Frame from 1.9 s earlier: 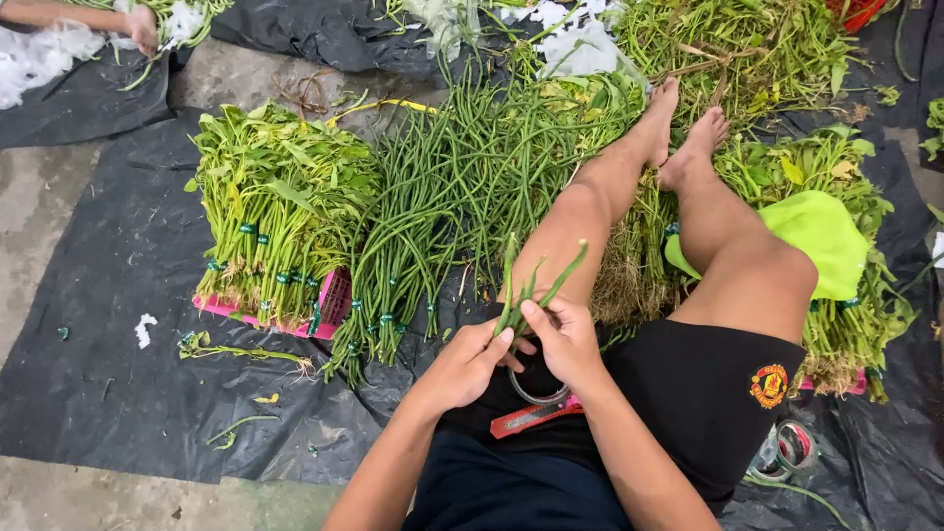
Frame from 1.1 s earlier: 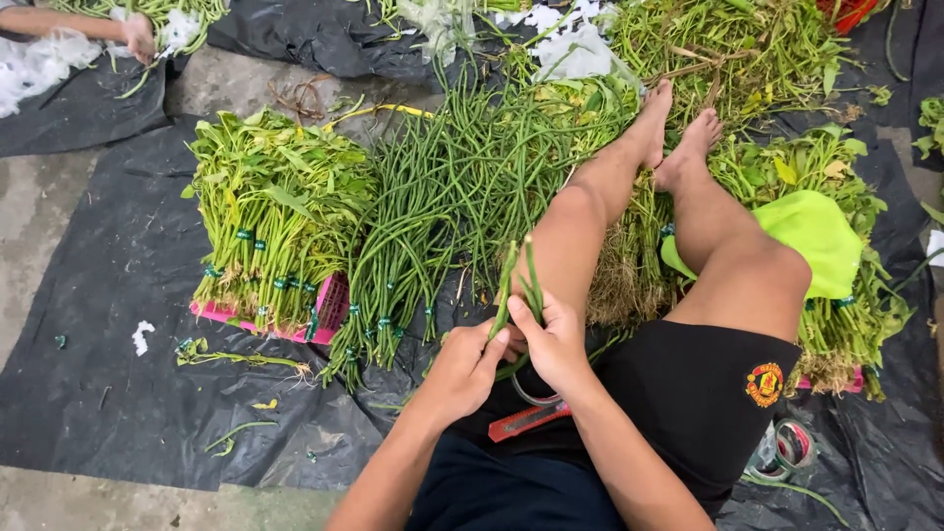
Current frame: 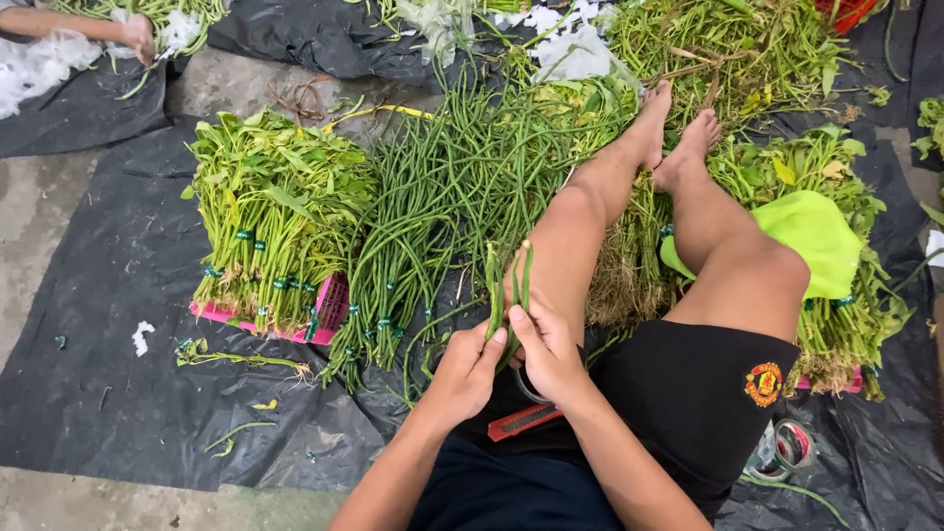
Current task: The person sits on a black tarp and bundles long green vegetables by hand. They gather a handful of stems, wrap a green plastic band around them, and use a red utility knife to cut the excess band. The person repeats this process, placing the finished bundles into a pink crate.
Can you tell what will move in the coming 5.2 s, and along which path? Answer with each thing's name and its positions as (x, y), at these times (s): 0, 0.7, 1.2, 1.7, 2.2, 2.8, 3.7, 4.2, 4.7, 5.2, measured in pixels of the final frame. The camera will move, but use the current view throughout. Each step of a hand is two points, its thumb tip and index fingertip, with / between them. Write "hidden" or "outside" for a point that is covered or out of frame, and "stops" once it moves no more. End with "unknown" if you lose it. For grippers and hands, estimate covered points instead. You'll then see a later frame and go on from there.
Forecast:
bunch of long green beans: (503, 307) (493, 303) (518, 312) (416, 301) (449, 316) (449, 322) (506, 234) (508, 230) (425, 294) (306, 327)
green tape roll: (533, 383) (533, 383) (533, 383) (538, 366) (540, 368) (540, 369) (557, 372) (558, 361) (530, 380) (450, 436)
left hand: (503, 324)/(517, 357) (491, 321)/(511, 343) (525, 355)/(523, 377) (436, 304)/(430, 339) (464, 332)/(488, 350) (470, 342)/(503, 351) (530, 240)/(518, 256) (520, 244)/(517, 255) (445, 324)/(440, 356) (357, 343)/(375, 316)
right hand: (514, 302)/(497, 328) (513, 300)/(483, 306) (512, 314)/(498, 347) (529, 420)/(535, 394) (521, 418)/(530, 397) (519, 417)/(529, 399) (542, 427)/(547, 410) (542, 423)/(548, 404) (476, 347)/(470, 286) (406, 354)/(395, 331)

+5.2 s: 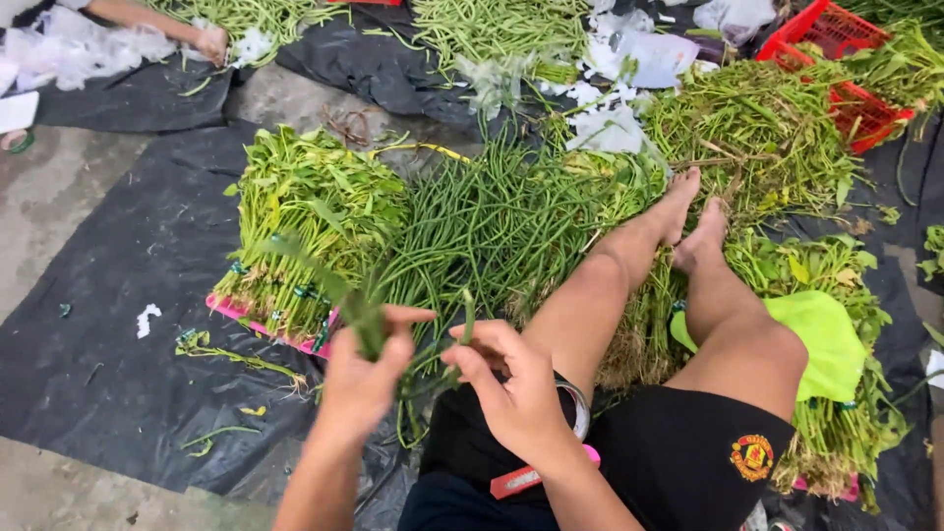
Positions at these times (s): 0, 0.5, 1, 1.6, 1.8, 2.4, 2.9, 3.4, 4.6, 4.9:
bunch of long green beans: (366, 320) (472, 329) (393, 342) (485, 370) (476, 357) (459, 351) (439, 342) (441, 339) (448, 331) (448, 331)
green tape roll: (569, 407) (569, 407) (555, 403) (553, 363) (549, 366) (538, 370) (526, 361) (525, 363) (517, 343) (513, 346)
left hand: (407, 343)/(427, 321) (483, 345)/(466, 385) (452, 335)/(424, 376) (525, 400)/(526, 392) (517, 378)/(518, 364) (514, 374)/(517, 352) (489, 357)/(493, 342) (484, 353)/(493, 341) (472, 329)/(486, 337) (475, 328)/(484, 339)
right hand: (460, 358)/(453, 336) (498, 336)/(507, 351) (565, 386)/(571, 374) (557, 374)/(574, 360) (575, 368)/(589, 366) (549, 386)/(569, 388) (531, 385)/(551, 386) (522, 389)/(547, 384) (508, 388)/(533, 371) (502, 395)/(535, 361)

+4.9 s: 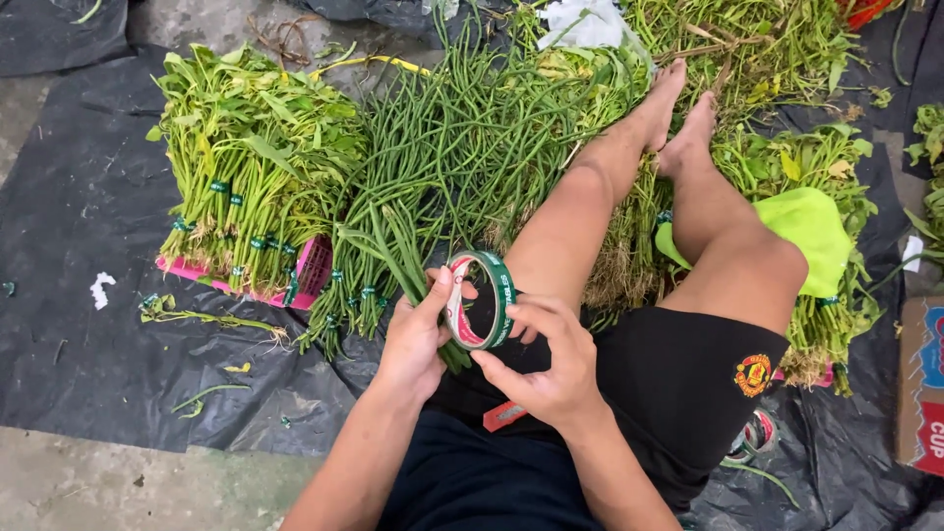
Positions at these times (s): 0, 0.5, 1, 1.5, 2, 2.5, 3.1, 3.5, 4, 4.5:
bunch of long green beans: (413, 277) (431, 285) (428, 293) (431, 295) (426, 295) (431, 299) (439, 304) (450, 301) (472, 299) (473, 303)
green tape roll: (478, 301) (506, 298) (509, 296) (509, 299) (525, 295) (535, 300) (508, 315) (491, 333) (499, 342) (506, 344)
left hand: (443, 271)/(455, 281) (468, 284)/(481, 267) (473, 303)/(476, 260) (481, 314)/(481, 265) (480, 311)/(485, 274) (489, 308)/(499, 284) (484, 330)/(485, 333) (468, 329)/(470, 333) (481, 327)/(481, 334) (488, 336)/(483, 337)
right hand: (477, 345)/(510, 306) (520, 325)/(543, 292) (545, 308)/(548, 274) (535, 313)/(546, 271) (578, 295)/(555, 262) (594, 286)/(549, 278) (529, 323)/(557, 275) (519, 329)/(494, 327) (510, 341)/(496, 331) (511, 338)/(515, 348)

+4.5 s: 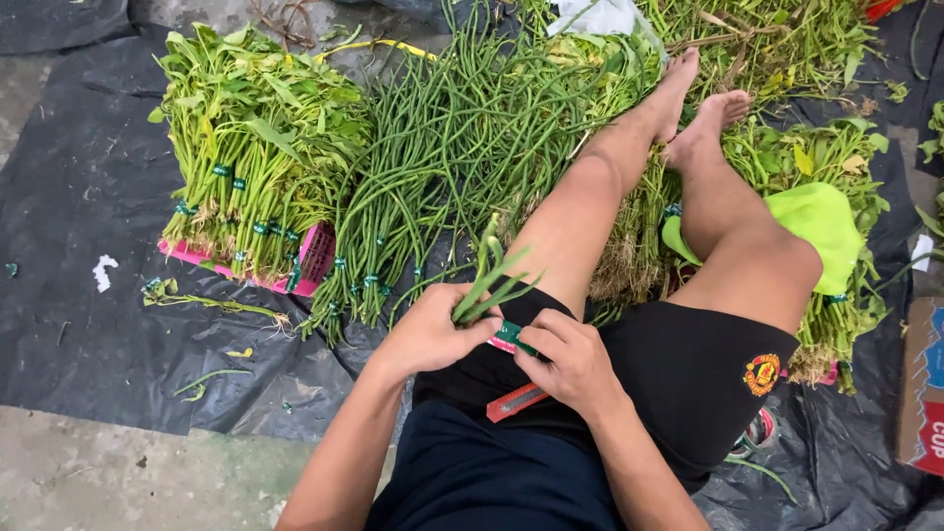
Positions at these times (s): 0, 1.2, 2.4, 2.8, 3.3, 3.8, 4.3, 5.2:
bunch of long green beans: (478, 295) (486, 298) (484, 303) (474, 304) (457, 292) (433, 291) (437, 291) (449, 281)
green tape roll: (510, 338) (513, 337) (523, 334) (514, 338) (505, 329) (494, 325) (502, 324) (508, 306)
left hand: (492, 329)/(487, 330) (489, 325)/(477, 331) (509, 343)/(510, 316) (503, 348)/(505, 324) (487, 341)/(487, 314) (471, 332)/(469, 304) (482, 334)/(474, 304) (496, 300)/(496, 277)
right hand: (515, 332)/(520, 342) (516, 331)/(520, 335) (519, 327)/(527, 322) (508, 337)/(508, 332) (521, 331)/(516, 320) (516, 331)/(513, 318) (523, 328)/(526, 322) (504, 289)/(510, 287)

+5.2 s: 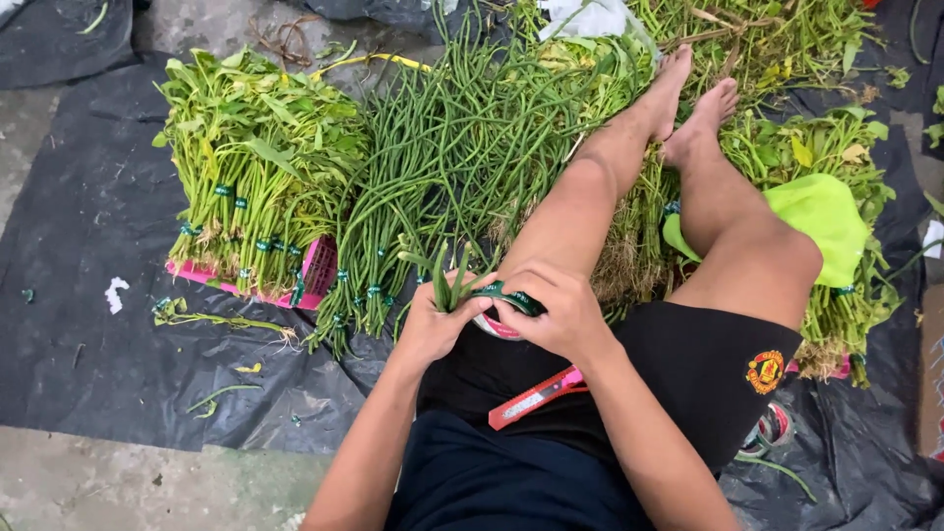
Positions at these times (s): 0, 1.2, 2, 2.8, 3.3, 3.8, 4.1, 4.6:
right hand: (498, 295)/(503, 293) (503, 301)/(514, 301) (511, 300)/(527, 315) (512, 299)/(525, 311) (509, 294)/(518, 301) (508, 296)/(522, 306) (516, 293)/(536, 321) (510, 297)/(520, 302)

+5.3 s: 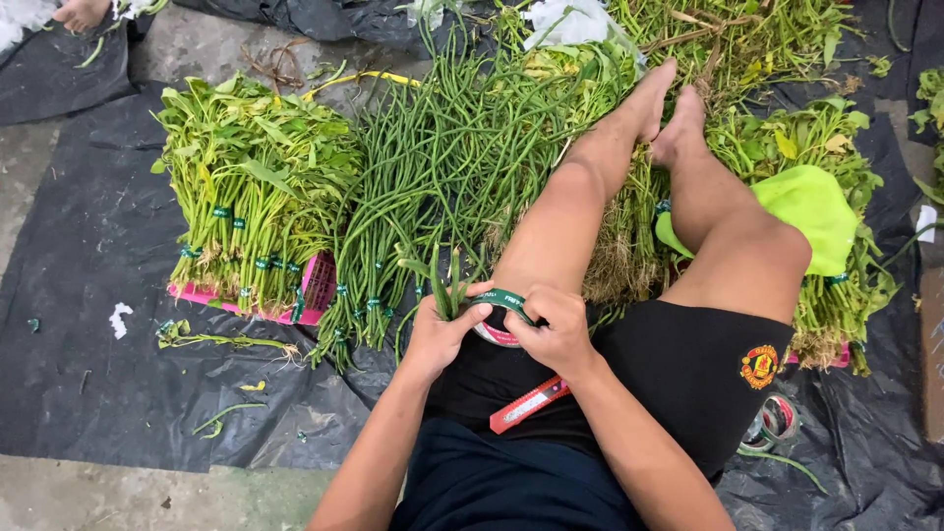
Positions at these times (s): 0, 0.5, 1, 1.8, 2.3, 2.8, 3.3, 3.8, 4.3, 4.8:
right hand: (515, 299)/(534, 326) (510, 302)/(514, 303) (509, 301)/(514, 302) (518, 300)/(535, 326) (513, 304)/(533, 322) (509, 302)/(524, 307) (506, 299)/(524, 310) (508, 302)/(516, 296) (507, 300)/(522, 302) (509, 302)/(522, 304)

